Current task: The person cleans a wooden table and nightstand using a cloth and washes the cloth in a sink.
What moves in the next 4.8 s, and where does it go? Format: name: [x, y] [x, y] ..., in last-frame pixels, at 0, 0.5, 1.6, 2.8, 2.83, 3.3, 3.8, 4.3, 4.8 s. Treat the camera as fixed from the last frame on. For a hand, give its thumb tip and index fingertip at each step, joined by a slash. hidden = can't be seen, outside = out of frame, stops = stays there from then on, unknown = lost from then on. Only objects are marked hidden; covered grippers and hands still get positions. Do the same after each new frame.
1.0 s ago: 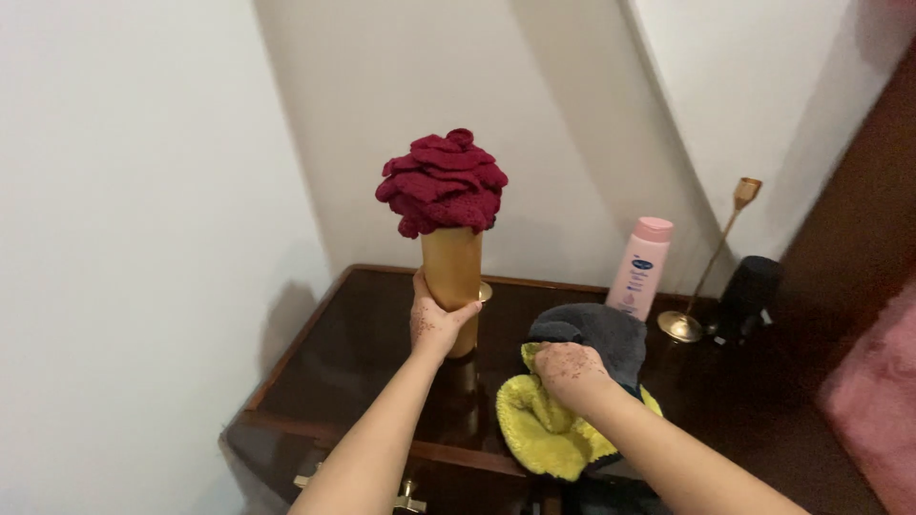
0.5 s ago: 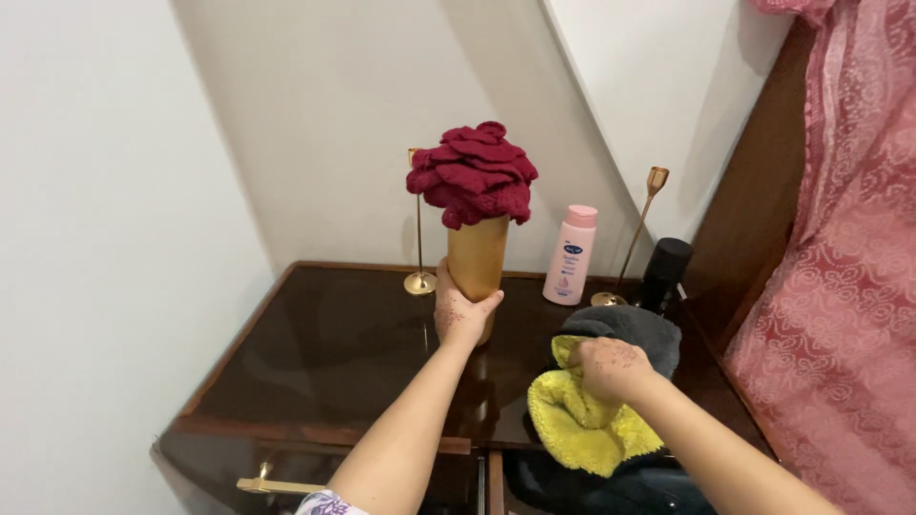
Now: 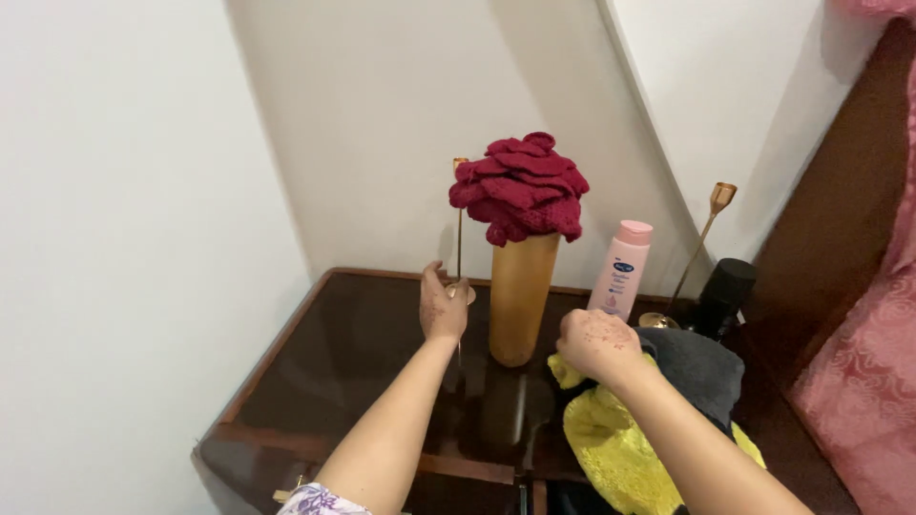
yellow and grey cloth: [658, 415] [657, 396] [651, 414] [436, 420] [437, 421] [437, 424] [432, 430] [422, 426] [424, 421]
gold candlestick: [459, 240] [461, 221] [424, 255] stops
gold candlestick: [690, 260] [690, 260] [690, 260] [604, 275] [601, 273] [586, 275] [577, 270] stops
pink lotion bottle: [620, 272] [620, 272] [620, 272] [620, 272] [620, 272] [620, 272] [614, 266] [662, 281] [710, 290]
left hand: [466, 278]/[440, 262] [473, 277]/[465, 262] [646, 369]/[625, 314] [452, 403]/[449, 338] [451, 404]/[453, 337] [451, 413]/[456, 350] [452, 415]/[453, 347] stops
right hand: [559, 344]/[566, 340] [576, 299]/[579, 296] [668, 310]/[675, 301] [591, 293]/[595, 292] [587, 292]/[591, 291] [577, 302]/[581, 295] [591, 287]/[632, 253] [641, 302]/[675, 283] [677, 312]/[722, 289]

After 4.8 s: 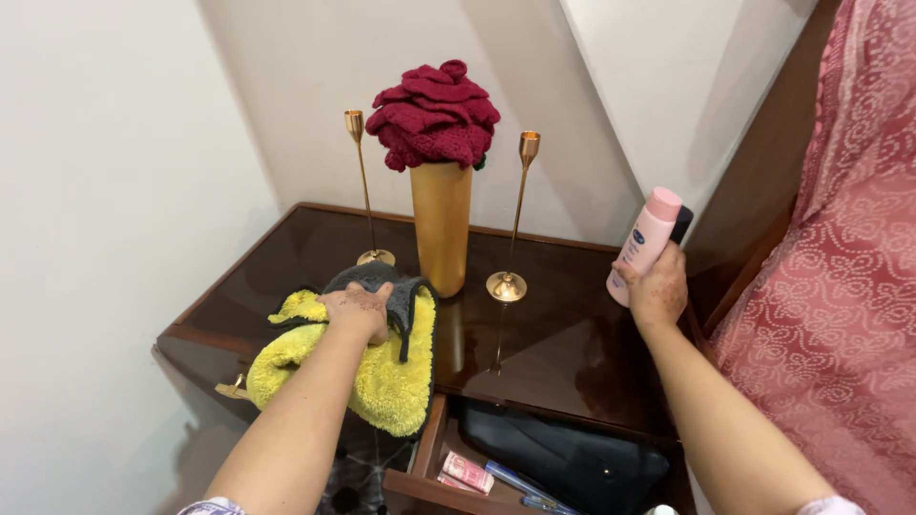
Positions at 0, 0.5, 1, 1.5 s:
left hand: [373, 338]/[386, 280] [376, 331]/[385, 277] [374, 322]/[391, 287] [379, 305]/[410, 282]
right hand: [614, 267]/[662, 246] [621, 267]/[671, 246] [626, 298]/[659, 279] outside/[474, 408]

